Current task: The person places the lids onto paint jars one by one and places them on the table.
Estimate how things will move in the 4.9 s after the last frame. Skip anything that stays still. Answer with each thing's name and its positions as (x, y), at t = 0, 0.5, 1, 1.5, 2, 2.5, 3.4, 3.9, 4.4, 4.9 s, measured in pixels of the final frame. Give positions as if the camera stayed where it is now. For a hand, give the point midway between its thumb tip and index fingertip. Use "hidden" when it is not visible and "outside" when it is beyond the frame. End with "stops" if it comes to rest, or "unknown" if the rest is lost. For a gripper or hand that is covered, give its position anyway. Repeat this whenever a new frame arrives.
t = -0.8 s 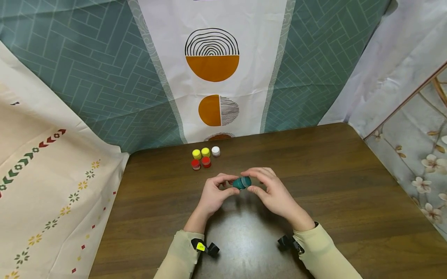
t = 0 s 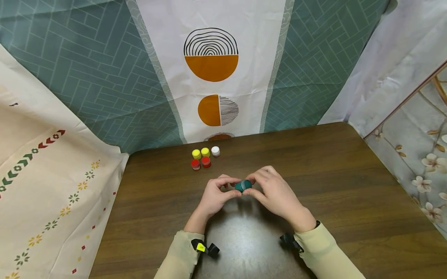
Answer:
green paint jar with lid: (243, 186) (242, 187) (242, 187) (243, 189) (243, 189) (243, 190) (244, 191) (244, 187) (242, 186) (219, 157)
left hand: (240, 188) (240, 188) (239, 188) (241, 189) (239, 187) (241, 190) (240, 191) (242, 190) (242, 186) (220, 157)
right hand: (243, 188) (242, 182) (244, 188) (245, 190) (245, 189) (245, 190) (244, 193) (244, 187) (243, 185) (250, 178)

